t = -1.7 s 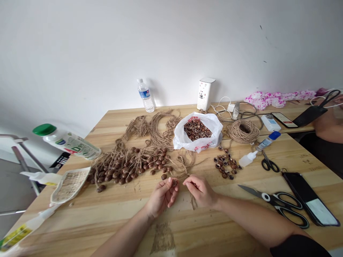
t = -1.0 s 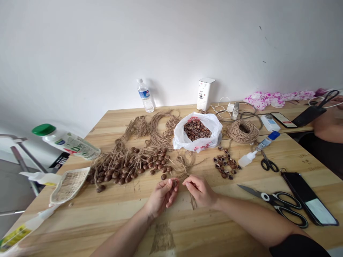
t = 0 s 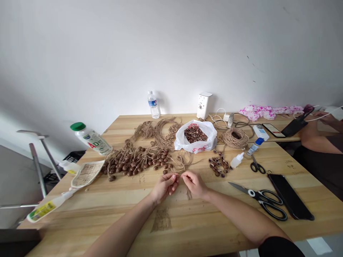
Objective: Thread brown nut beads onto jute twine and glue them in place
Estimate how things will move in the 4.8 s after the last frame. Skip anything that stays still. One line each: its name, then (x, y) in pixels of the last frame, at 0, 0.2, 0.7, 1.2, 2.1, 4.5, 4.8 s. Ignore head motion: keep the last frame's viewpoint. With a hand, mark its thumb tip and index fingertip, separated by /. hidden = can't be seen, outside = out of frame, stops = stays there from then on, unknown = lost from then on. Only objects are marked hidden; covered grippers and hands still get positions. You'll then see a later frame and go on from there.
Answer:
brown nut bead on jute twine: (177, 176) (177, 176) (177, 177) (176, 177) (175, 176) (171, 179) (171, 179)
left hand: (177, 176)/(179, 176) (177, 176)/(180, 176) (176, 174)/(179, 176) (176, 174)/(179, 176) (175, 174)/(177, 179) (189, 204)/(193, 195) (190, 194)/(196, 191)
right hand: (183, 176)/(181, 180) (183, 176)/(181, 180) (183, 176)/(180, 180) (183, 176)/(180, 180) (189, 167)/(187, 171) (209, 163)/(206, 162) (209, 163)/(208, 162)

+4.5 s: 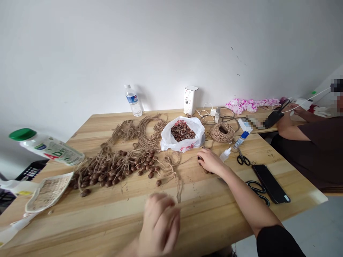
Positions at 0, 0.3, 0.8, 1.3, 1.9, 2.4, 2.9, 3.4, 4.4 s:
small glue bottle with yellow label: (225, 155) (225, 155) (225, 155) (225, 155) (201, 168) (183, 178) (184, 163) stops
dark hollow nut shell half: hidden (199, 159) (178, 186) (179, 191) (175, 183) (173, 184) (175, 183) stops
left hand: (178, 211)/(182, 200) (180, 198)/(185, 193) (176, 187)/(180, 180) (178, 191)/(180, 185) (173, 185)/(176, 178) (172, 184)/(176, 180) (172, 182)/(176, 184) stops
right hand: (198, 161)/(195, 160) (198, 161)/(198, 159) (179, 188)/(181, 192) (217, 165)/(219, 161) (200, 174)/(198, 160) (179, 190)/(178, 176) (181, 161)/(181, 162) stops

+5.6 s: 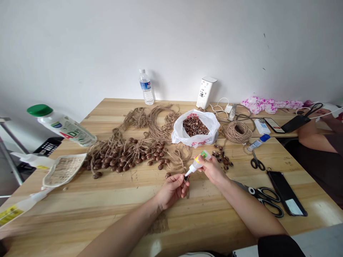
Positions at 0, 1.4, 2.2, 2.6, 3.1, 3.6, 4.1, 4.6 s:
small glue bottle with yellow label: (199, 161) (201, 164) (201, 164) (201, 164) (201, 165) (202, 166) (201, 169) (201, 169)
right hand: (198, 156)/(195, 159) (195, 167)/(195, 162) (195, 169)/(195, 162) (195, 169)/(195, 162) (195, 170)/(195, 163) (195, 171)/(195, 165) (194, 176)/(194, 167) (193, 178)/(194, 169)

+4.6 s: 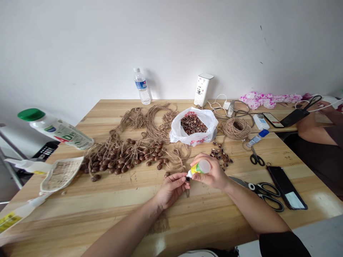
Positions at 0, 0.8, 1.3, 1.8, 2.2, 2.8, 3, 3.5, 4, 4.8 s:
small glue bottle with yellow label: (199, 168) (199, 168) (200, 167) (201, 167) (201, 166) (258, 143) (261, 157) (265, 156) (241, 152) (241, 153)
dark hollow nut shell half: (188, 179) (188, 179) (188, 179) (188, 178) (187, 177) (192, 209) (191, 207) (187, 193) (181, 186) (182, 189)
left hand: (186, 179)/(188, 175) (186, 179)/(189, 176) (186, 179)/(188, 175) (185, 179)/(187, 174) (185, 179)/(186, 173) (189, 207)/(195, 201) (189, 205)/(194, 201) (187, 193)/(188, 189) (180, 185)/(181, 182) (182, 188)/(183, 184)
right hand: (191, 177)/(192, 167) (191, 177)/(192, 168) (191, 176)/(192, 167) (192, 176)/(193, 166) (192, 176)/(193, 166) (259, 143)/(255, 141) (267, 154)/(261, 154) (260, 159)/(260, 153) (235, 157)/(242, 151) (228, 167)/(227, 167)

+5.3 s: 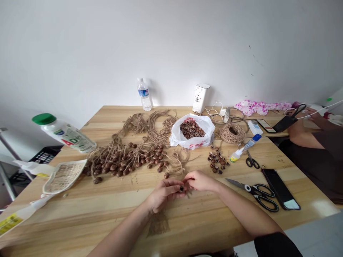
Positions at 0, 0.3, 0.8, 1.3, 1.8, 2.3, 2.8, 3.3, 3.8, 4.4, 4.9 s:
dark hollow nut shell half: (182, 188) (180, 184) (179, 184) (177, 183) (175, 178) (179, 183) (179, 182) stops
short jute twine piece: (186, 185) (185, 187) (183, 187) (183, 187) (183, 186) (185, 174) (184, 177) stops
left hand: (182, 187)/(184, 185) (180, 183)/(182, 180) (180, 184)/(180, 181) (178, 182)/(179, 179) (174, 178)/(178, 174) (179, 178)/(181, 179) (178, 177)/(181, 179) (180, 181)/(183, 179) (181, 182)/(184, 179) stops
right hand: (189, 182)/(183, 185) (188, 182)/(183, 185) (198, 174)/(198, 177) (189, 184)/(187, 185) (184, 189)/(183, 190) (185, 175)/(186, 178) (183, 180)/(183, 182) stops

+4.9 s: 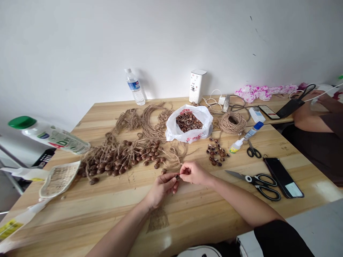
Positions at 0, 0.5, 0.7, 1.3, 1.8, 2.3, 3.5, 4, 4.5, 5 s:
brown nut shell half: hidden hidden hidden hidden (218, 162) (218, 163) (216, 162) (201, 170) (179, 171) (177, 173)
short jute twine piece: (181, 173) (182, 173) (186, 173) (188, 172) (189, 172) (189, 172) (188, 172) (186, 172) hidden hidden
right hand: (181, 177)/(181, 176) (186, 166)/(185, 168) (214, 145)/(210, 146) (220, 162)/(215, 160) (215, 165)/(213, 161) (216, 163)/(217, 164) (219, 161)/(213, 160) (205, 172)/(200, 167) (181, 174)/(177, 169) (178, 178)/(176, 172)

